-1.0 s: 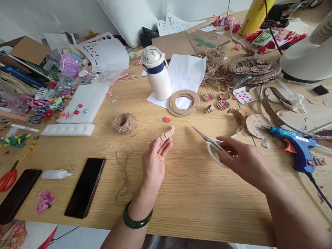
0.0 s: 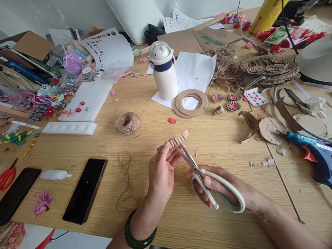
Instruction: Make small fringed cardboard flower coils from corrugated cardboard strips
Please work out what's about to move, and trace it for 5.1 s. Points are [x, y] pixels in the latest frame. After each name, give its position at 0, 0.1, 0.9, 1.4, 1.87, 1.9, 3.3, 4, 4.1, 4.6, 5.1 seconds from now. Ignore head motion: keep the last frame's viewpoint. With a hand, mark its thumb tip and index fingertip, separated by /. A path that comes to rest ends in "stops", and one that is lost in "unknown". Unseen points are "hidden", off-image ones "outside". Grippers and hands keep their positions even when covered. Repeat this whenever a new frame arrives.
white-handled scissors: [200, 176] [200, 176] [199, 175] [200, 173] [201, 172] [201, 172] [208, 158] [211, 161] stops
small corrugated cardboard strip: [175, 142] [175, 141] [177, 142] [176, 144] [177, 144] [178, 144] [188, 149] [204, 169] [204, 160] [212, 178] [198, 166]
left hand: [168, 140]/[173, 141] [168, 141]/[173, 141] [172, 142]/[177, 144] [172, 142]/[176, 144] [173, 143]/[178, 144] [173, 143]/[178, 144] [178, 146]/[188, 153] [198, 158]/[209, 178] [193, 156]/[207, 171] [206, 166]/[205, 172] [194, 156]/[193, 157]
right hand: [202, 179]/[191, 181] [202, 179]/[191, 181] [200, 177]/[196, 182] [201, 176]/[195, 180] [201, 175]/[198, 181] [202, 175]/[199, 181] [211, 164]/[211, 158] [209, 170]/[211, 174] [214, 165]/[214, 169] [210, 165]/[210, 166] [210, 159]/[207, 164]

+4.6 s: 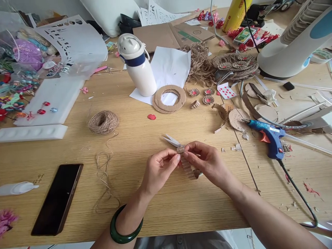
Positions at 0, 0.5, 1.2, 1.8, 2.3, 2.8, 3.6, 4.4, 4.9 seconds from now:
white-handled scissors: [183, 149] [183, 149] [191, 147] [185, 155] [183, 160] [182, 159] [184, 159] [189, 139] [189, 140]
small corrugated cardboard strip: [186, 165] [174, 156] [161, 148] [152, 146] [153, 146] [153, 146] [157, 151] [165, 157] [174, 164]
left hand: [181, 155]/[181, 161] [170, 147]/[170, 149] [163, 141]/[161, 142] [154, 138]/[155, 139] [155, 138]/[158, 138] [156, 139]/[158, 139] [161, 140]/[162, 148] [168, 145]/[171, 151] [178, 151]/[181, 155]
right hand: [182, 153]/[184, 155] [184, 148]/[184, 153] [197, 156]/[191, 149] [189, 164]/[181, 160] [185, 169]/[189, 169] [184, 171]/[189, 169] [185, 170]/[185, 168] [192, 143]/[189, 139] [183, 154]/[180, 153]

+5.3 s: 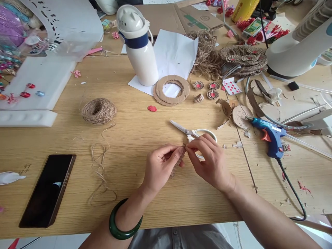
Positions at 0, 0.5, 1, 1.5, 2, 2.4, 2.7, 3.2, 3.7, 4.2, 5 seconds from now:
white-handled scissors: [193, 135] [193, 135] [193, 135] [193, 135] [193, 135] [193, 135] [193, 135] [193, 135] [191, 135] [190, 134] [184, 153]
small corrugated cardboard strip: [178, 161] [175, 158] [177, 160] [176, 159] [179, 153] [183, 145] [182, 147] [182, 143] [160, 128] [158, 126] [156, 129]
left hand: [184, 149]/[185, 153] [178, 145]/[181, 148] [181, 148]/[184, 151] [180, 146]/[183, 152] [178, 144]/[182, 157] [178, 145]/[179, 146] [179, 145]/[180, 148] [177, 144]/[180, 149] [157, 132]/[159, 135] [155, 131]/[156, 136] [155, 131]/[156, 135]
right hand: [189, 147]/[188, 151] [187, 147]/[186, 147] [188, 147]/[186, 150] [190, 143]/[190, 143] [187, 146]/[189, 147] [195, 135]/[195, 138] [189, 145]/[190, 146] [193, 138]/[193, 139] [193, 142]/[192, 138] [197, 139]/[195, 129] [194, 162]/[181, 159]

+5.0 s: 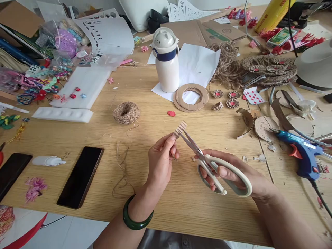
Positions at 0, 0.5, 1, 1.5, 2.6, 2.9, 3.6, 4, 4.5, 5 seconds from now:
white-handled scissors: [205, 160] [204, 159] [204, 160] [213, 142] [211, 153] stops
small corrugated cardboard strip: [177, 133] [180, 135] [180, 135] [180, 135] [204, 151] stops
left hand: [177, 136]/[177, 139] [179, 137]/[179, 141] [179, 137]/[180, 141] [179, 137]/[179, 142] [202, 158]/[208, 156] [205, 160]/[209, 158] [200, 153]/[201, 157] [201, 154]/[204, 151] [200, 154]/[201, 153] [203, 157]/[205, 155]
right hand: [217, 170]/[201, 166] [217, 171]/[199, 165] [217, 172]/[199, 165] [209, 151]/[211, 139] [207, 155]/[206, 156] [208, 156]/[207, 160] [210, 150]/[206, 153] [208, 152]/[206, 159] [215, 154]/[216, 151] [208, 156]/[205, 154]

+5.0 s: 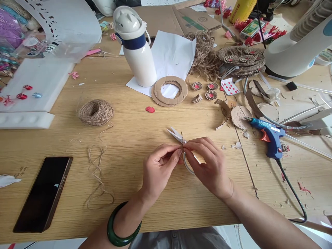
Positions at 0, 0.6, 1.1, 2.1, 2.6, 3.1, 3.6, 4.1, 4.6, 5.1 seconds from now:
small corrugated cardboard strip: [183, 145] [183, 146] [187, 147] [182, 145] [182, 146] [182, 146] [182, 146] [179, 153] [178, 159] [178, 160]
right hand: [186, 150]/[182, 149] [186, 150]/[182, 151] [196, 144]/[192, 149] [183, 144]/[185, 150] [182, 146]/[185, 151] [180, 149]/[185, 153] [181, 146]/[185, 152] [182, 146]/[187, 146] [185, 148]/[183, 148] [185, 148]/[181, 150]

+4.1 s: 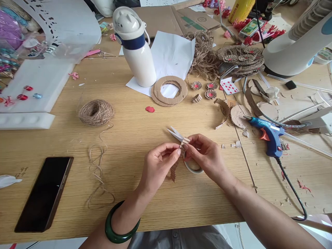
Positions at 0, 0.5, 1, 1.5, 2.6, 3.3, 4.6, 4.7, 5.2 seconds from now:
small corrugated cardboard strip: [179, 152] [178, 158] [178, 159] [181, 151] [181, 145] [177, 143] [187, 140] [189, 140] [184, 146]
left hand: [182, 150]/[182, 149] [181, 150]/[183, 146] [181, 151]/[183, 148] [182, 149]/[184, 147] [178, 149]/[179, 142] [178, 150]/[181, 146] [186, 155]/[190, 153] [190, 160]/[193, 159] [177, 148]/[179, 143]
right hand: [182, 145]/[187, 145] [185, 147]/[183, 147] [185, 147]/[181, 149] [188, 146]/[185, 151] [183, 144]/[183, 150] [180, 150]/[180, 152] [193, 135]/[193, 139] [196, 134]/[196, 138] [190, 139]/[192, 142]

